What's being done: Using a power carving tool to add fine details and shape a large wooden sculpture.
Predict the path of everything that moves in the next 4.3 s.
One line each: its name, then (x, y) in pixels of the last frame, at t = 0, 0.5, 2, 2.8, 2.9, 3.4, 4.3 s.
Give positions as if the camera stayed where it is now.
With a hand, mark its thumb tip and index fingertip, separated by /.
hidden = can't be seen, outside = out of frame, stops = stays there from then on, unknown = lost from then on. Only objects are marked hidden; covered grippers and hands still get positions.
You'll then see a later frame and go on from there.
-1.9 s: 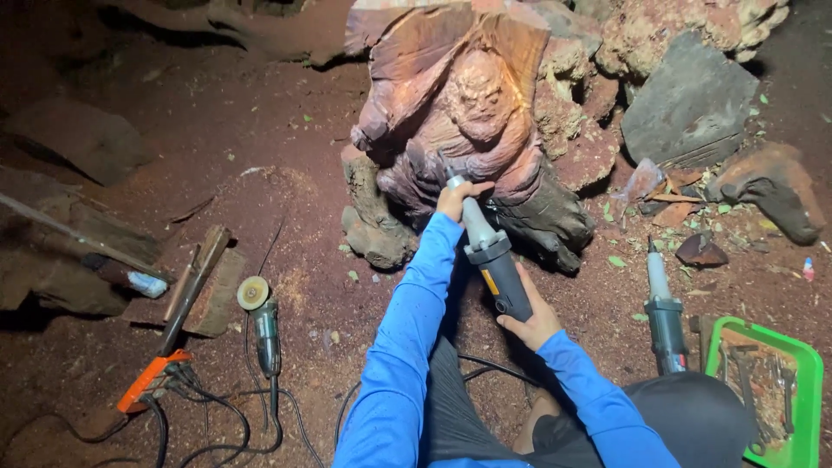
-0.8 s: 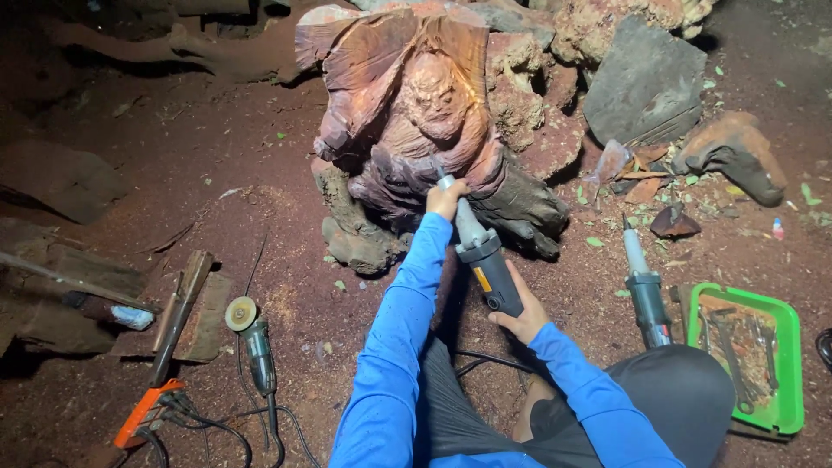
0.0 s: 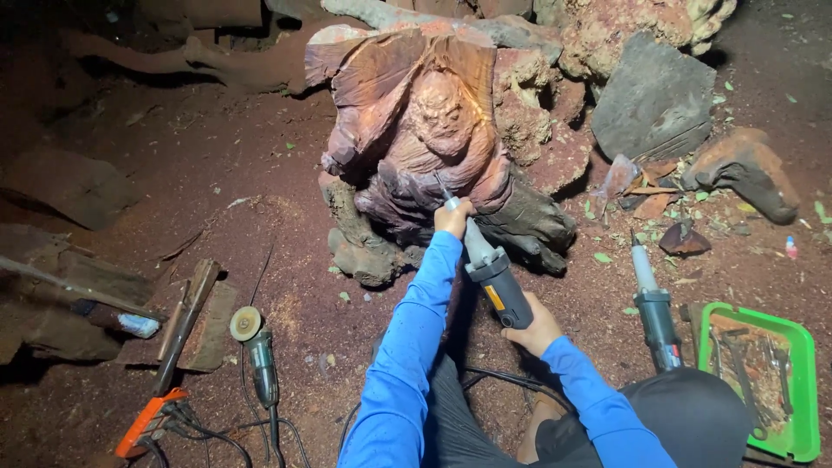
large black and silver die grinder with orange label: (490, 270) (494, 271) (518, 270) (511, 273) (511, 270) (511, 264) (510, 254)
left hand: (474, 205)/(468, 198) (482, 205)/(474, 198) (508, 203)/(498, 206) (512, 199)/(503, 203) (514, 198)/(503, 202) (519, 190)/(503, 192) (522, 177)/(511, 179)
right hand: (497, 333)/(510, 296) (498, 336)/(510, 300) (529, 336)/(542, 295) (505, 342)/(516, 323) (504, 340)/(515, 322) (503, 332)/(515, 314) (501, 322)/(515, 302)

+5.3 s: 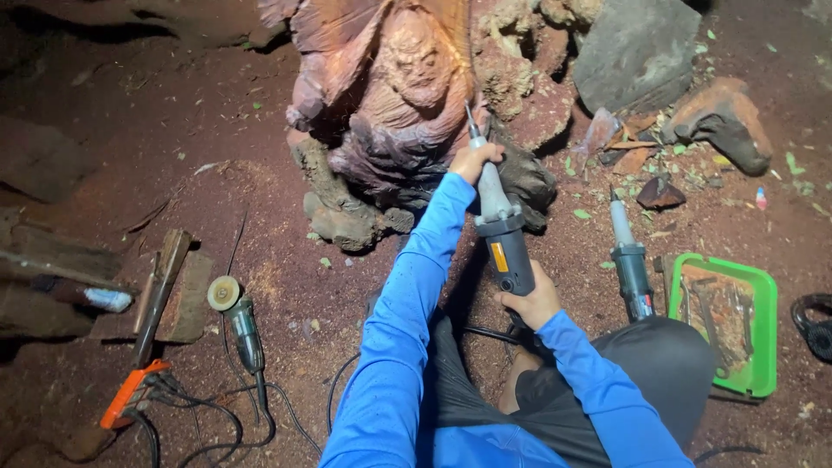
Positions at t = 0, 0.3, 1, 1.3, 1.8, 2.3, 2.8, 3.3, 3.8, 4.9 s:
large black and silver die grinder with orange label: (501, 230) (504, 230) (502, 246) (506, 266) (492, 230) (490, 225) (489, 223) (489, 227) (492, 228) (518, 245)
left hand: (501, 156)/(502, 150) (505, 154)/(499, 153) (514, 170)/(510, 169) (527, 184)/(531, 180) (505, 142)/(495, 149) (505, 136)/(491, 139) (505, 136)/(493, 138) (497, 144)/(494, 150) (508, 141)/(488, 147) (489, 179)/(488, 181)
right hand: (492, 297)/(512, 267) (493, 300)/(509, 275) (490, 317)/(505, 299) (504, 349)/(498, 307) (483, 300)/(493, 281) (481, 295)/(491, 276) (477, 291)/(487, 273) (478, 295)/(487, 275) (479, 294)/(490, 276) (537, 309)/(545, 263)

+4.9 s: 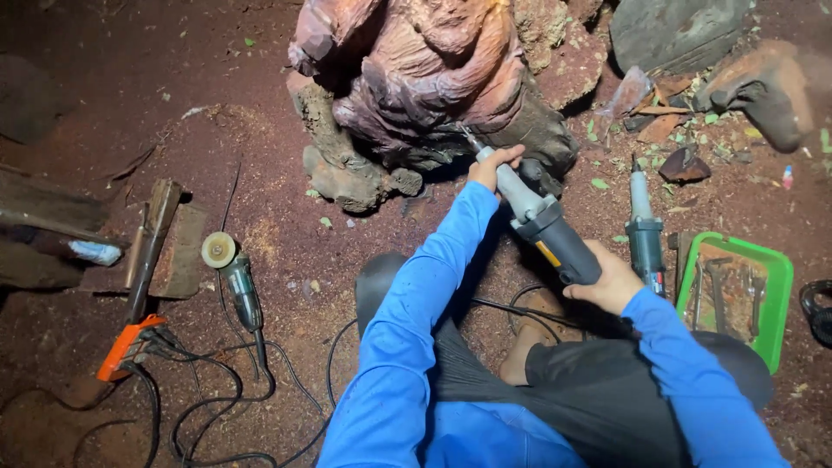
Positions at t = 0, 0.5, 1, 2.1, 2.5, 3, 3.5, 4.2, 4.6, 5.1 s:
large black and silver die grinder with orange label: (541, 224) (524, 211) (534, 209) (538, 215) (534, 214) (541, 206) (537, 198) (550, 177) (548, 167) (552, 163)
left hand: (517, 149)/(514, 151) (487, 148)/(486, 148) (502, 141)/(502, 143) (524, 141)/(524, 143) (524, 137)/(520, 139) (505, 138)/(515, 119) (495, 134)/(505, 129) (481, 121)/(486, 108) (475, 123)/(480, 120) (476, 118)/(481, 110)
right hand: (556, 291)/(567, 245) (550, 272)/(556, 225) (551, 271)/(560, 226) (541, 284)/(559, 242) (532, 281)/(552, 240) (559, 271)/(573, 222) (561, 265)/(573, 215) (628, 260)/(603, 182) (623, 241)/(598, 177) (625, 237)/(601, 172)

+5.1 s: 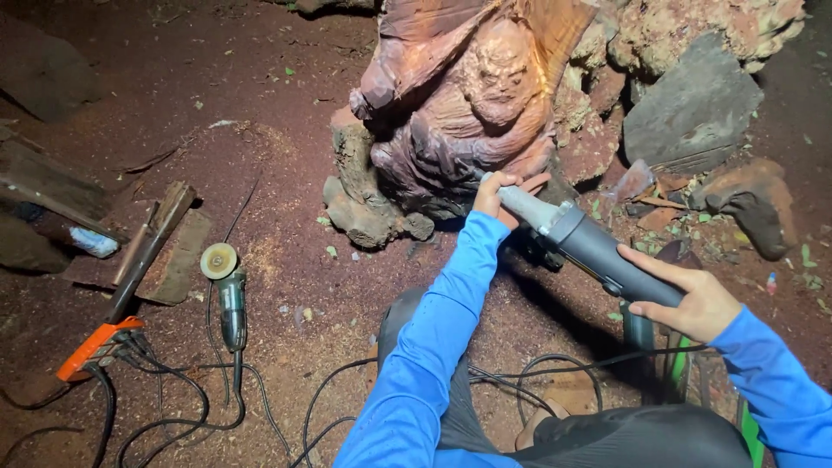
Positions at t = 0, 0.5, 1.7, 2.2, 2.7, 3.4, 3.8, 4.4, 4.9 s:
large black and silver die grinder with orange label: (576, 234) (573, 231) (597, 302) (806, 316) (811, 322) (803, 321) (774, 307) (627, 339) (585, 284)
left hand: (508, 179)/(512, 173) (505, 175)/(513, 174) (611, 198)/(610, 206) unknown
right hand: (641, 317)/(624, 251) (634, 316)/(620, 250) (598, 400)/(583, 370) (783, 413)/(742, 344) (777, 419)/(741, 348) (775, 417)/(736, 350) (752, 401)/(710, 338) (632, 441)/(617, 404) (657, 383)/(634, 295)

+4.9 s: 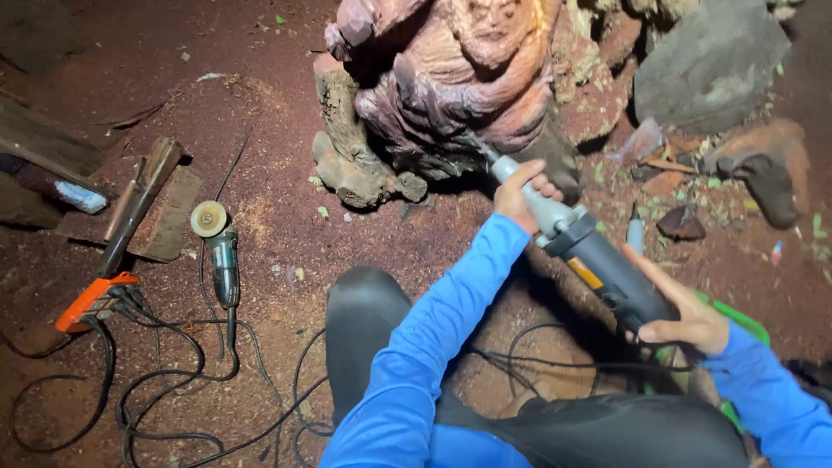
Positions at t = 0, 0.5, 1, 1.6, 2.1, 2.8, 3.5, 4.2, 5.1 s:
large black and silver die grinder with orange label: (576, 243) (567, 205) (566, 205) (566, 203) (564, 203) (570, 207) (569, 206) (570, 206) (576, 209)
left hand: (537, 165)/(538, 163) (512, 151)/(530, 136) (507, 151)/(523, 145) (508, 148)/(509, 154) (509, 150)/(524, 138) (514, 149)/(514, 145) (515, 146)/(524, 139) (516, 149)/(519, 151) (521, 149)/(521, 148)
right hand: (643, 338)/(625, 254) (630, 289)/(621, 232) (628, 286)/(616, 227) (632, 286)/(619, 223) (629, 290)/(617, 225) (636, 290)/(621, 224) (639, 293)/(624, 226) (638, 295)/(624, 228) (644, 303)/(633, 231)

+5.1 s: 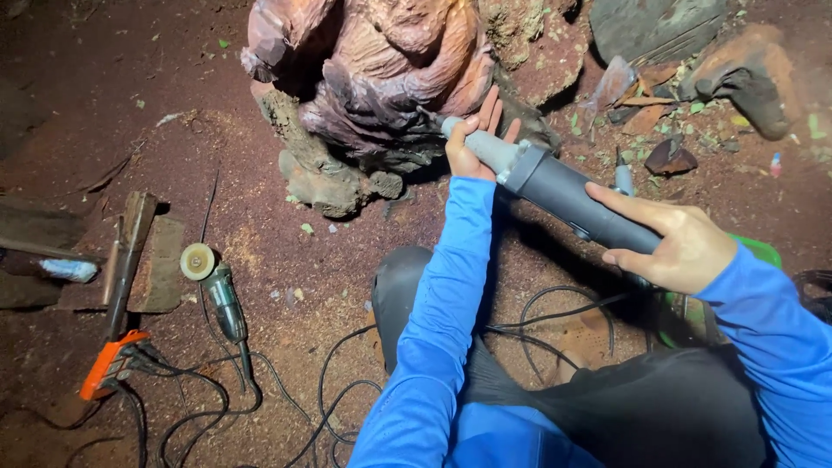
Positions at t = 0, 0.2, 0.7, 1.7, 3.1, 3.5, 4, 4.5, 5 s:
large black and silver die grinder with orange label: (537, 175) (537, 178) (532, 177) (536, 178) (528, 167) (536, 165) (544, 164) (559, 177) (518, 175)
left hand: (472, 123)/(471, 121) (473, 122)/(473, 119) (469, 122)/(471, 119) (470, 122)/(479, 110) (462, 111)/(467, 108) (467, 110)/(474, 105) (473, 117)/(480, 112) (486, 115)/(495, 100) (503, 68)/(485, 49)
right hand: (622, 264)/(595, 190) (623, 266)/(597, 190) (619, 268)/(595, 192) (621, 270)/(595, 191) (613, 254)/(590, 181) (621, 252)/(599, 178) (633, 246)/(607, 176) (630, 266)/(616, 182) (524, 261)/(555, 188)

